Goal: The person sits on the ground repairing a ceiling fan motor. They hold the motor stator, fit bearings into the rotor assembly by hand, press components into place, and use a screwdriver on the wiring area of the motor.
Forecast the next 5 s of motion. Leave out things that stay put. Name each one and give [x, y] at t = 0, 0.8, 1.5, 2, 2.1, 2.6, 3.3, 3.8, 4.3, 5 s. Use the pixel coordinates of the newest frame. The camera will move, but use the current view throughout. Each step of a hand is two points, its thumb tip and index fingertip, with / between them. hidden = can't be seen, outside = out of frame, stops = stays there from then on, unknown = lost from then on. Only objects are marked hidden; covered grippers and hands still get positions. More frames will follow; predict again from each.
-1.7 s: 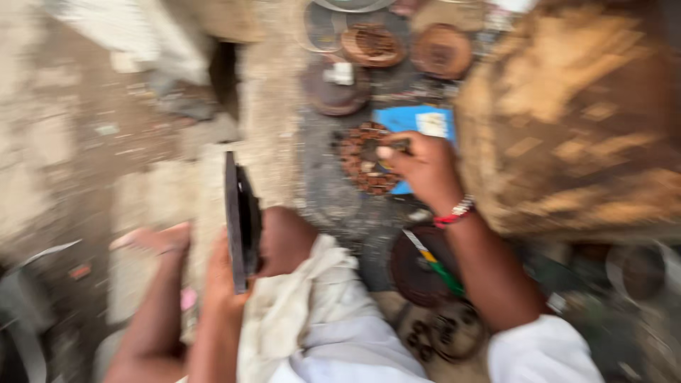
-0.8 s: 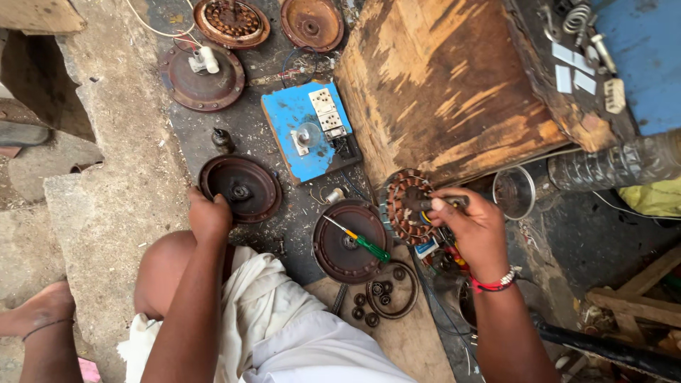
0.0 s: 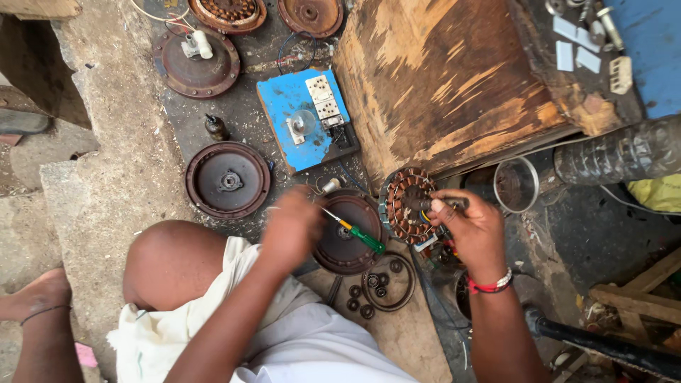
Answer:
copper-wound motor stator: [410, 205] [426, 216] [372, 223] [376, 231] [373, 233] [365, 233] [367, 230] [347, 237] [347, 235] [345, 240]
green-handled screwdriver: [355, 231] [310, 174] [263, 207] stops
left hand: [317, 219]/[322, 198] [300, 191]/[297, 178] [317, 217]/[303, 220] [343, 233]/[327, 231] [348, 233]/[330, 232] [353, 233]/[336, 233] [354, 230]/[341, 233] [328, 240]/[317, 243] [323, 236]/[319, 244] [324, 240]/[321, 239]
right hand: [438, 205]/[436, 196] [454, 216]/[452, 209] [397, 214]/[393, 207] [406, 204]/[395, 203] [403, 204]/[391, 203] [391, 206]/[383, 204] [392, 205]/[385, 202] [358, 224]/[358, 219] [353, 238]/[358, 218] [351, 234]/[360, 225]

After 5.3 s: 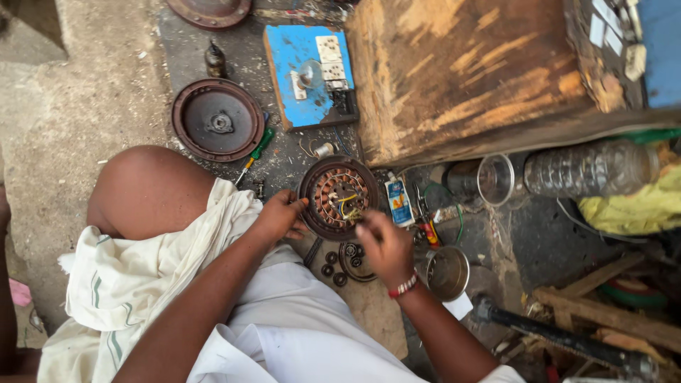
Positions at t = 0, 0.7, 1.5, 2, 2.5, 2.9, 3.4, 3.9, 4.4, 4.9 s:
claw hammer with dark handle: [313, 252] [325, 254] [403, 223] [411, 202] [404, 214] [404, 211] [410, 211] [397, 210] [390, 215] [392, 209]
left hand: [313, 194]/[310, 198] [305, 196]/[300, 182] [312, 198]/[300, 184] [313, 192]/[299, 175] [352, 207]/[349, 182] [349, 205]/[349, 190] stops
right hand: [353, 228]/[360, 214] [304, 231]/[327, 204] [391, 242]/[397, 239] [404, 235]/[406, 227] [410, 244]/[412, 238] [416, 242]/[422, 230] [420, 239]/[423, 229] [414, 238]/[417, 229] stops

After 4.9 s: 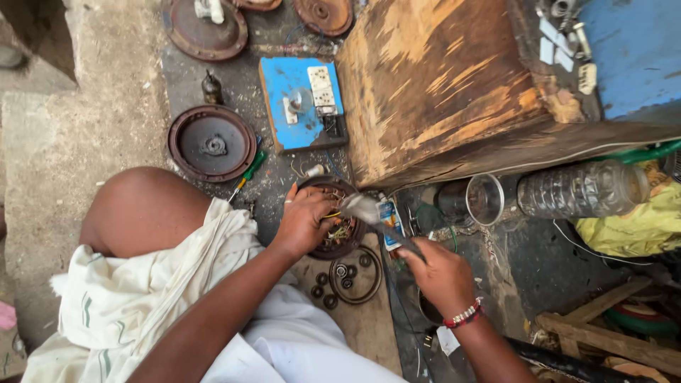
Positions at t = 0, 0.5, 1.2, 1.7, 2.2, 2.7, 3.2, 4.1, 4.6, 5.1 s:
claw hammer with dark handle: [383, 226] [389, 224] [388, 230] [426, 244] [407, 254] [394, 243] stops
metal rotor ring: [355, 274] [355, 274] [355, 274] [355, 274] [355, 274] [355, 274] [357, 275] [272, 203] [266, 164] [257, 168]
left hand: [338, 221]/[340, 205] [339, 223]/[339, 206] [336, 222]/[338, 204] [286, 206]/[272, 180] [289, 214]/[281, 192] [287, 214]/[279, 194] [285, 213]/[276, 185] [242, 171]/[245, 151] [234, 166]/[222, 125] [246, 197]/[223, 159]
right hand: [403, 253]/[408, 245] [403, 254]/[406, 247] [402, 256]/[409, 250] [417, 262]/[413, 269] [391, 243]/[391, 249] [380, 256]/[384, 246] [343, 301]/[347, 293] [278, 246]/[270, 225] [247, 240]/[234, 207] [319, 155]/[270, 138]

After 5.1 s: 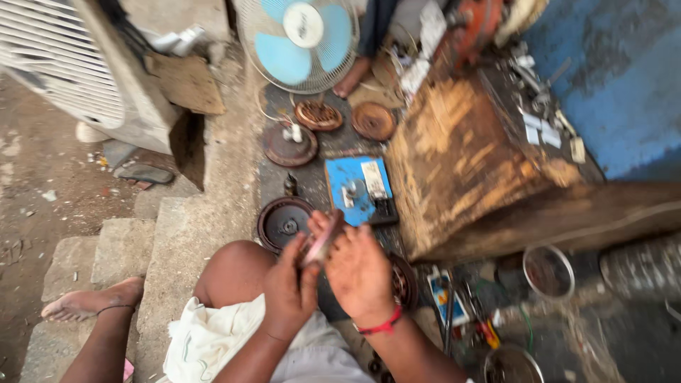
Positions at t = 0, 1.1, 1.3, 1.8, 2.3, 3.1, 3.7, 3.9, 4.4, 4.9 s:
metal rotor ring: [322, 238] [389, 289] [391, 280] [385, 278] [397, 283] [384, 294] stops
left hand: [314, 262]/[300, 233] [355, 282]/[361, 277] [352, 274]/[357, 260] [344, 272]/[356, 266] [367, 284]/[372, 266] [358, 290]/[354, 279] [353, 293]/[351, 282] [356, 297]/[352, 286] [355, 312]/[352, 276] [349, 306]/[347, 282]
right hand: [368, 228]/[332, 218] [419, 265]/[412, 262] [425, 271]/[417, 254] [412, 320]/[409, 296] [433, 290]/[430, 270] [409, 290]/[408, 278] [409, 291]/[411, 279] [409, 293]/[413, 281] [406, 303]/[416, 278] [396, 330]/[405, 283]

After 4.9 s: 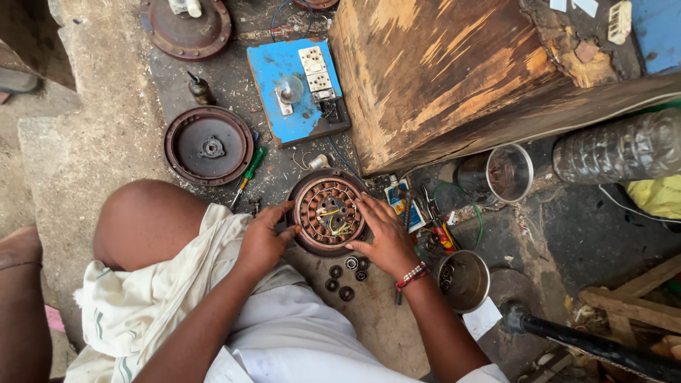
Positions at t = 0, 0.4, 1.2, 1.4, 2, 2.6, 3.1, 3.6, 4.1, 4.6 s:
left hand: [297, 229]/[292, 204] [294, 229]/[289, 208] [296, 235]/[293, 214] [293, 237]/[291, 216] [293, 243]/[289, 212] [297, 231]/[290, 199] [301, 213]/[299, 209] [304, 213]/[296, 213] [282, 185]/[265, 167] [316, 218]/[315, 204]
right hand: [350, 247]/[358, 198] [347, 250]/[357, 202] [349, 260]/[362, 207] [346, 262]/[360, 208] [342, 264]/[356, 210] [354, 235]/[375, 194] [368, 197]/[368, 184] [366, 194]/[372, 174] [384, 183]/[387, 165] [355, 225]/[352, 193]

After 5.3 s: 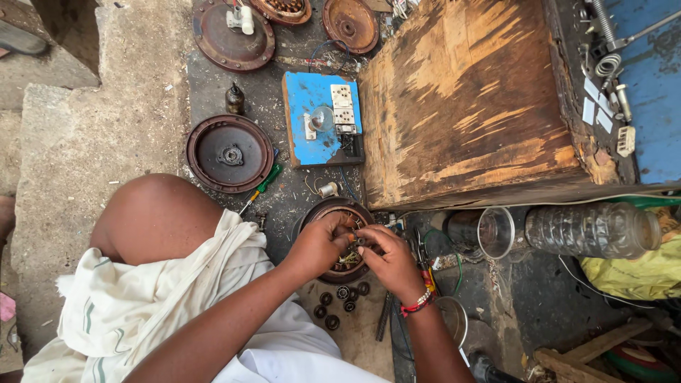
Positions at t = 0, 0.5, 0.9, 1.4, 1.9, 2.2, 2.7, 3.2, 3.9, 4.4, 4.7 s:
left hand: [347, 238]/[349, 226] [350, 239]/[348, 235] [343, 237]/[335, 240] [352, 241]/[358, 221] [350, 233]/[353, 228] [350, 235]/[351, 230] [354, 236]/[352, 233] [342, 240]/[348, 234] [334, 240]/[337, 232] stops
right hand: [362, 249]/[359, 232] [359, 250]/[358, 233] [358, 248]/[358, 233] [363, 245]/[364, 229] [365, 243]/[365, 230] [367, 243]/[367, 229] [365, 241]/[366, 230] [359, 243]/[359, 232] [347, 249]/[350, 231] [354, 239]/[352, 230] [353, 237]/[353, 231]

